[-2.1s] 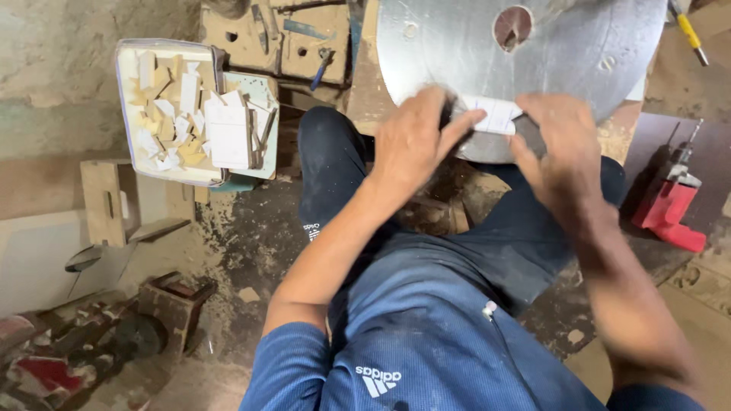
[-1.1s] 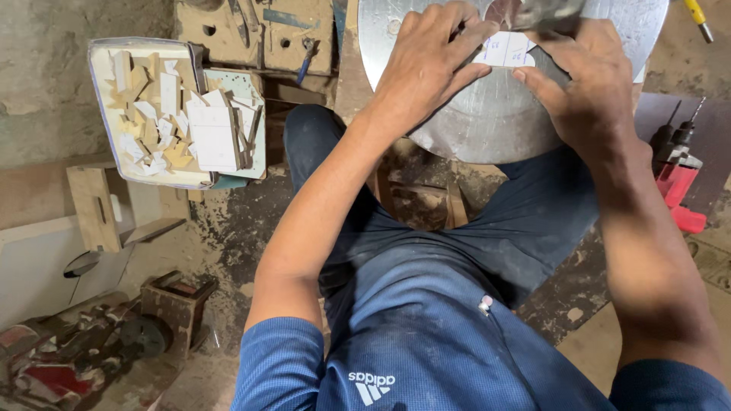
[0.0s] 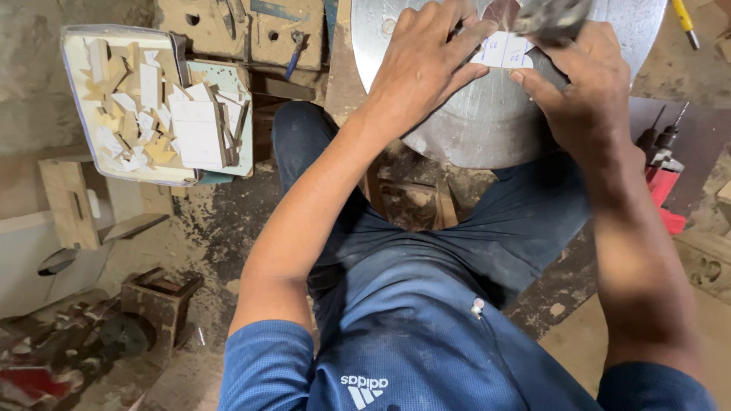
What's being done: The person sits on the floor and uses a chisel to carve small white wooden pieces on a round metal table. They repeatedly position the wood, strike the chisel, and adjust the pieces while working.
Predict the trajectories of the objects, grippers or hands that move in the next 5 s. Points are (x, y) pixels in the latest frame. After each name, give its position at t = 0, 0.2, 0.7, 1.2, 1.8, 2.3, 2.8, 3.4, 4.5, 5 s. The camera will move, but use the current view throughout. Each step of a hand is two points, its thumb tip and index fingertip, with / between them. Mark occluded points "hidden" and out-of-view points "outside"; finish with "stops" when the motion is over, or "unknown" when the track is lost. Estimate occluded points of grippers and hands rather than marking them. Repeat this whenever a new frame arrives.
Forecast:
small white notched wood piece with pen marks: (500, 50) (500, 48) (502, 45) (501, 42) (501, 42) (503, 42) (501, 37) (500, 34) (263, 62) (215, 96)
white rectangular wood board with drawn lines: (196, 134) (196, 134) (196, 134) (196, 134) (196, 134) (196, 134) (196, 134) (196, 134) (196, 134) (260, 141)
left hand: (486, 70)/(491, 23) (486, 70)/(492, 21) (485, 65)/(496, 18) (482, 64)/(493, 17) (485, 64)/(498, 15) (486, 62)/(498, 17) (487, 59)/(493, 13) (487, 57)/(494, 11) (274, 95)/(235, 73) unknown
right hand: (522, 80)/(534, 45) (520, 80)/(531, 48) (518, 71)/(529, 33) (518, 72)/(528, 40) (520, 75)/(535, 34) (524, 73)/(537, 35) (520, 65)/(536, 34) (517, 66)/(534, 31) (535, 184)/(545, 164) (431, 240)/(432, 230)

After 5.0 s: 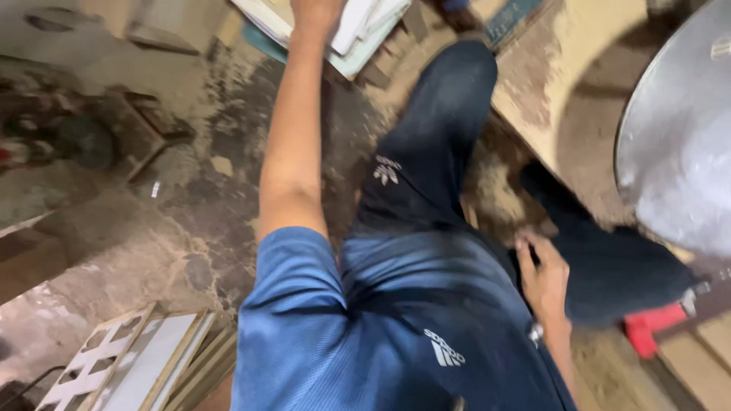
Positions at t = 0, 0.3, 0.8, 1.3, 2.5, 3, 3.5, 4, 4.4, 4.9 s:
white rectangular wood board with drawn lines: (457, 51) (509, 88) (615, 164) (604, 122) (610, 111) (612, 109) (618, 110) (622, 109) (625, 105) (626, 104)
right hand: (520, 243)/(523, 235) (521, 235)/(527, 223) (605, 215)/(661, 201) (630, 193)/(715, 156) (637, 185)/(723, 130) (637, 183)/(723, 127) (644, 184)/(728, 123) (639, 177)/(730, 125) stops

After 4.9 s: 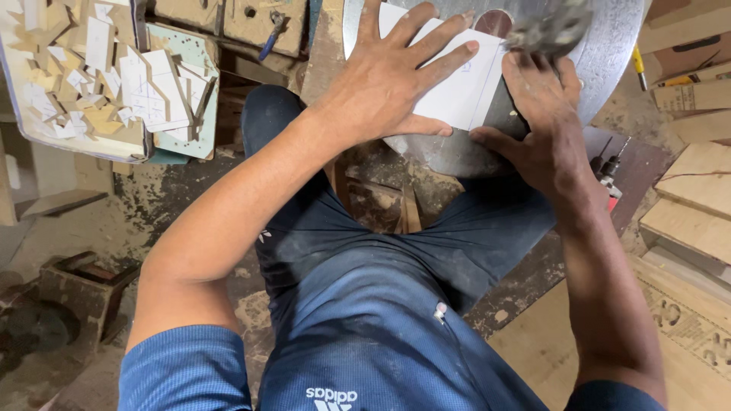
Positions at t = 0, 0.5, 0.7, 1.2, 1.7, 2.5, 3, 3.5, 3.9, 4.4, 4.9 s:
white rectangular wood board with drawn lines: (439, 70) (441, 67) (444, 67) (441, 63) (438, 59) (442, 50) (444, 52) (441, 43) (441, 40) (441, 36) (444, 34)
left hand: (441, 136)/(470, 45) (443, 134)/(471, 41) (441, 133)/(476, 41) (439, 131)/(472, 37) (441, 127)/(475, 30) (444, 119)/(471, 25) (443, 117)/(474, 23) (444, 113)/(474, 15) (443, 112)/(473, 12) stops
right hand: (470, 137)/(510, 58) (474, 134)/(509, 55) (476, 134)/(513, 56) (471, 133)/(511, 54) (472, 127)/(509, 44) (470, 120)/(506, 45) (472, 121)/(509, 46) (475, 116)/(499, 50) (472, 114)/(506, 39) (476, 113)/(504, 42) (475, 112)/(515, 29)

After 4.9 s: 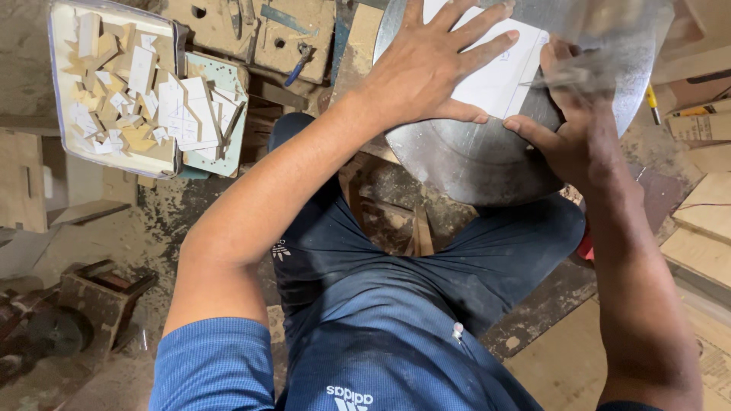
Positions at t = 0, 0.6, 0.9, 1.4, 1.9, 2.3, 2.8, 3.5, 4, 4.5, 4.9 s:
white rectangular wood board with drawn lines: (480, 56) (481, 54) (483, 49) (487, 41) (489, 41) (494, 40) (500, 39) (478, 59) (477, 137) (508, 137) (511, 133)
narrow white wood strip: hidden hidden hidden hidden hidden hidden hidden (542, 64) (577, 147) hidden hidden
left hand: (478, 125)/(509, 33) (478, 122)/(515, 31) (479, 120)/(515, 28) (487, 115)/(518, 21) (486, 112)/(526, 17) (488, 110)/(530, 16) (490, 108)/(536, 14) (487, 80)/(480, 7) (469, 123)/(433, 72) (487, 188)/(515, 105) (486, 184)/(508, 92)
right hand: (507, 129)/(547, 52) (508, 126)/(549, 75) (512, 123)/(544, 68) (518, 118)/(558, 43) (524, 114)/(551, 69) (538, 113)/(552, 89) (541, 108)/(550, 93) (605, 77)/(601, 60) (603, 154)/(612, 119) (521, 202)/(565, 114) (523, 193)/(555, 109)

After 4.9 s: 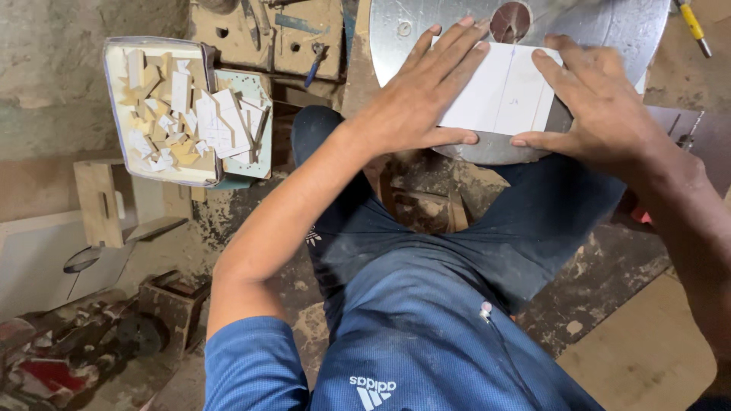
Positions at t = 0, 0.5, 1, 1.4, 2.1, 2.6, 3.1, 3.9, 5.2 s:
white rectangular wood board with drawn lines: (497, 87) (497, 83) (498, 77) (498, 76) (496, 74) (493, 73) (491, 72) (494, 68) (489, 60)
left hand: (478, 143)/(485, 45) (473, 138)/(482, 41) (472, 134)/(481, 35) (473, 133)/(481, 33) (471, 133)/(481, 32) (471, 131)/(482, 29) (472, 131)/(482, 26) (474, 126)/(482, 22) (474, 120)/(481, 16)
right hand: (519, 148)/(542, 55) (523, 148)/(536, 57) (527, 137)/(536, 50) (528, 138)/(534, 49) (526, 136)/(536, 46) (520, 136)/(530, 48) (517, 133)/(530, 46) (520, 128)/(534, 43) (515, 123)/(527, 45)

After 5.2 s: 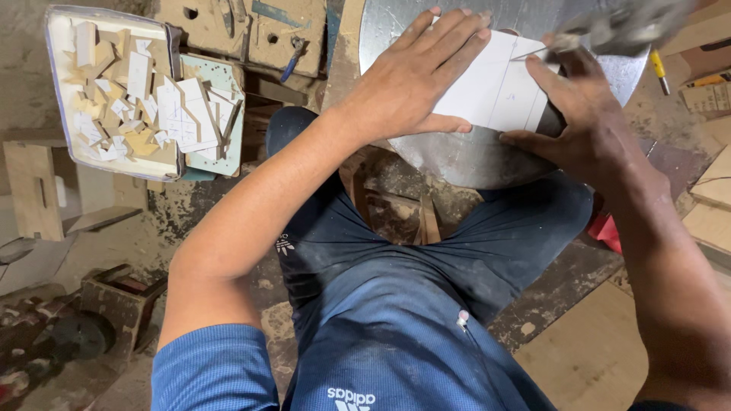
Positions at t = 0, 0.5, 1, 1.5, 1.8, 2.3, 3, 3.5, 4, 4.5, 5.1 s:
white rectangular wood board with drawn lines: (487, 76) (489, 80) (487, 73) (492, 66) (490, 67) (491, 64) (492, 59) (495, 55) (487, 51) (495, 43) (490, 39)
left hand: (466, 136)/(483, 31) (464, 133)/(486, 30) (465, 129)/(486, 23) (469, 123)/(487, 18) (468, 123)/(486, 17) (468, 118)/(487, 14) (470, 112)/(488, 10) (470, 110)/(489, 6) (467, 106)/(500, 16) (470, 101)/(508, 11) (471, 99)/(505, 10)
right hand: (507, 142)/(526, 66) (507, 141)/(524, 70) (503, 138)/(529, 67) (511, 132)/(535, 53) (509, 131)/(537, 52) (505, 130)/(536, 59) (512, 128)/(533, 61) (514, 123)/(542, 45) (509, 122)/(536, 66) (516, 116)/(556, 30) (516, 109)/(533, 75)

